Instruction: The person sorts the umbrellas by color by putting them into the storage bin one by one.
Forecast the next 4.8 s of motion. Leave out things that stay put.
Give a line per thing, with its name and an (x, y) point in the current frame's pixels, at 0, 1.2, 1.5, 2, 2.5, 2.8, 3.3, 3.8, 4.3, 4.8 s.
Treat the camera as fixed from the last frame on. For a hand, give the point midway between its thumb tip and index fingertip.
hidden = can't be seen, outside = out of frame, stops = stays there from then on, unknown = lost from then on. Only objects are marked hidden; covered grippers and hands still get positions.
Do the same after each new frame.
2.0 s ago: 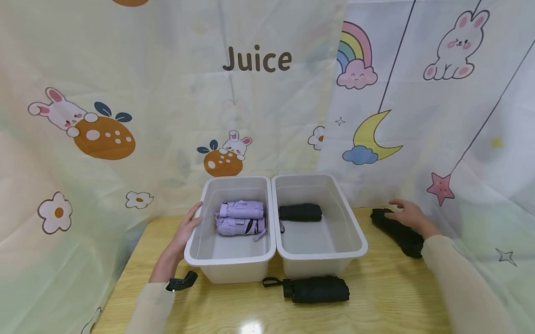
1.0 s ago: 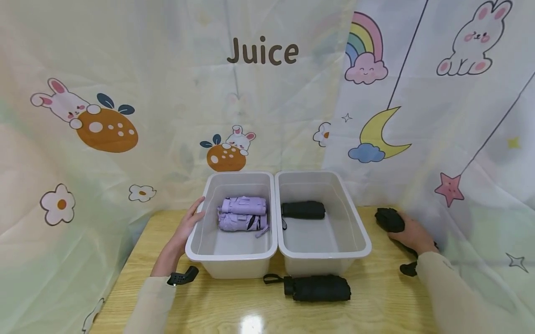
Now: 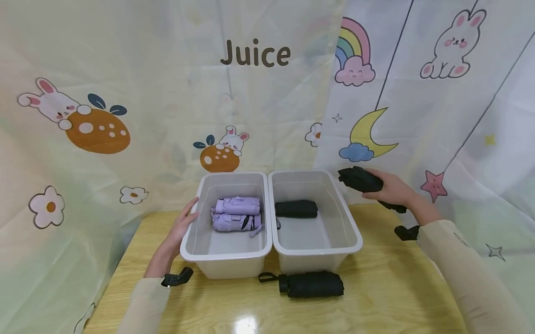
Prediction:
black folded umbrella: (370, 186) (301, 198) (302, 202) (301, 211) (299, 214) (298, 218) (298, 220) stops
right hand: (366, 182) (298, 198) (297, 202) (296, 212) (293, 215) (293, 218) (294, 220) (296, 217) (299, 200) (296, 260)

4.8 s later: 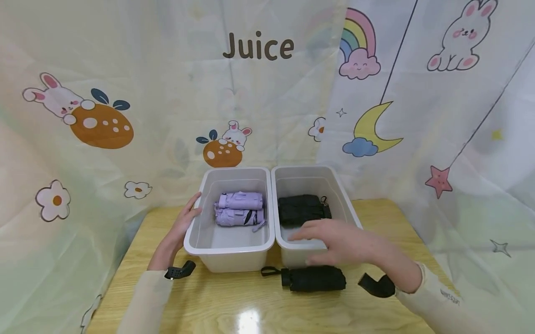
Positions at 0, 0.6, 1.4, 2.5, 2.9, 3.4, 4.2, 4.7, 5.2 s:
black folded umbrella with wrist loop: (314, 278) (312, 281) (313, 291) (309, 264) (309, 212) (306, 188) (302, 191) (300, 193) (299, 197)
right hand: (299, 254) (302, 290) (306, 294) (312, 266) (315, 214) (307, 191) (303, 193) (299, 194) (297, 199)

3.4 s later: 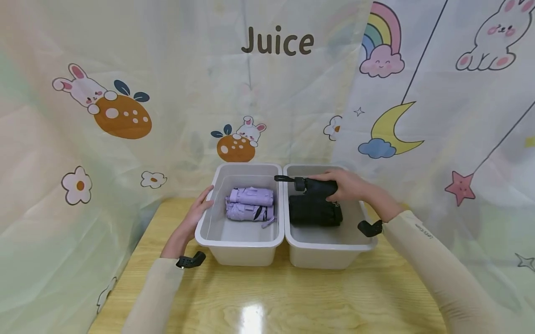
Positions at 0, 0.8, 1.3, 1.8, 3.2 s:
black folded umbrella with wrist loop: (318, 187) (314, 190) (311, 192) (310, 196) (315, 197)
right hand: (320, 190) (314, 192) (311, 193) (308, 198) (311, 183)

